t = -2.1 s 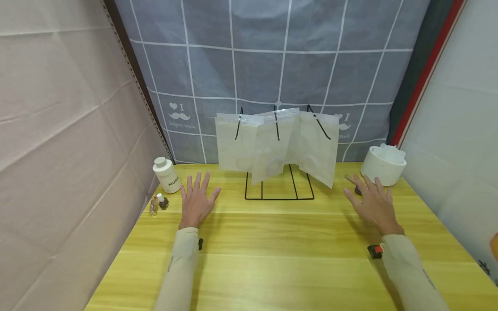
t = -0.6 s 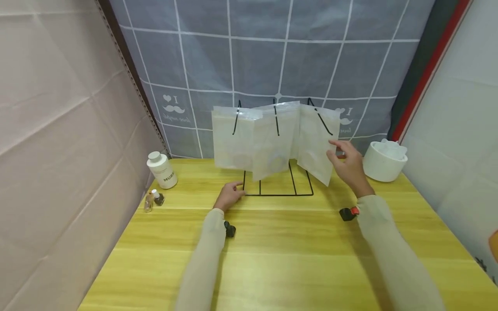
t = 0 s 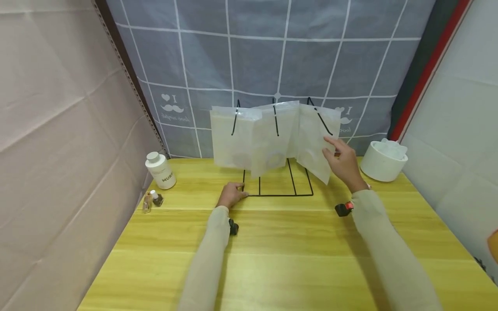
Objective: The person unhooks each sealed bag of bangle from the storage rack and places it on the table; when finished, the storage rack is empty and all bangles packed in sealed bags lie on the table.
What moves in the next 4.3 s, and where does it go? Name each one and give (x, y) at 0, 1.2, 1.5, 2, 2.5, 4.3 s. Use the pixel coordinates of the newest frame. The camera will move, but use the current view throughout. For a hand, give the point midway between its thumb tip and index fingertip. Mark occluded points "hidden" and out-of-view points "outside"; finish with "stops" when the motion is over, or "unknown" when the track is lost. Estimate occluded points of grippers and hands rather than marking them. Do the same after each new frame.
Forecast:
sealed bag with pale pink bangle: (317, 145) (325, 160) (329, 164) (346, 175) (404, 234) (415, 239)
right hand: (325, 142) (338, 156) (344, 160) (365, 172) (417, 213) (420, 202)

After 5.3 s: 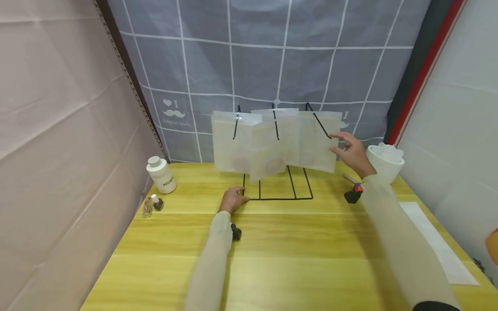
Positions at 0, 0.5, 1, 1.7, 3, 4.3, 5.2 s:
sealed bag with pink bangle: (318, 142) (316, 143) (318, 145) (314, 157) (362, 210) (367, 237) (361, 238)
right hand: (332, 141) (324, 138) (326, 141) (334, 156) (382, 202) (370, 224) unknown

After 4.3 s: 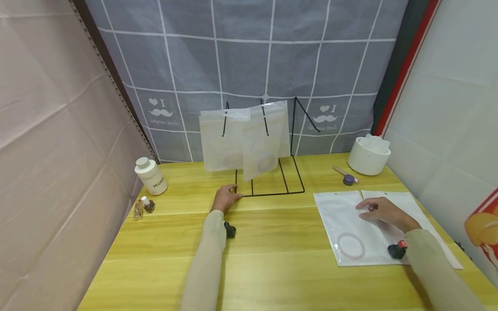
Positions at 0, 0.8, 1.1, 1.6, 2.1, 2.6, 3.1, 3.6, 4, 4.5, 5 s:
sealed bag with blue-purple bangle: (261, 146) (261, 146) (261, 146) (261, 146) (262, 146) (264, 149) (267, 159) (272, 167) (287, 179) (308, 229) (307, 231)

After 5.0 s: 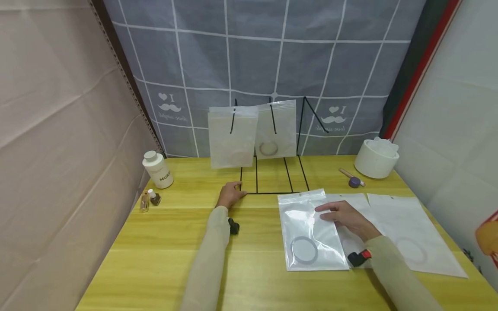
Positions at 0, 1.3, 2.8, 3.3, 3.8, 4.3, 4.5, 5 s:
sealed bag with dark brown bangle: (276, 130) (276, 130) (275, 133) (274, 138) (278, 148) (282, 160) (287, 165) (276, 219)
right hand: (319, 215) (319, 208) (285, 130) (283, 136) (287, 145) (295, 157) (299, 166) (290, 203)

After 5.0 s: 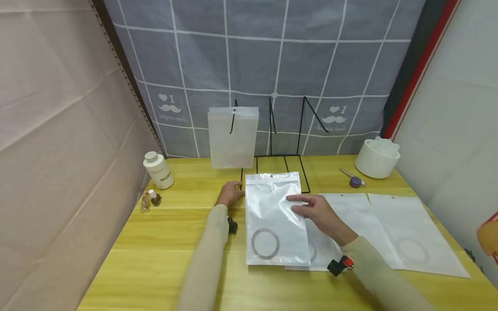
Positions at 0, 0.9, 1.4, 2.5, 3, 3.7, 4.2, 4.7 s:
sealed bag with dark brown bangle: (275, 219) (261, 232) stops
sealed bag with light pink bangle: (233, 140) (233, 140) (233, 140) (233, 140) (233, 140) (236, 142) (236, 150) (234, 158)
right hand: (290, 203) (272, 220) (307, 190) stops

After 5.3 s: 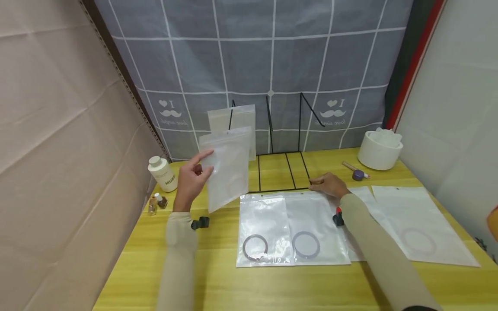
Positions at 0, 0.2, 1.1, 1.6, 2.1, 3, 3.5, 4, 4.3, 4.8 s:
sealed bag with light pink bangle: (227, 168) (219, 180) (218, 230) stops
sealed bag with lavender bangle: (233, 122) (233, 122) (233, 122) (233, 122) (233, 122) (233, 122) (233, 122) (230, 141) (226, 144) (227, 157)
left hand: (210, 160) (204, 172) (204, 212) (206, 214) (205, 217) (211, 175) (214, 139) (221, 130) (221, 131) (218, 140)

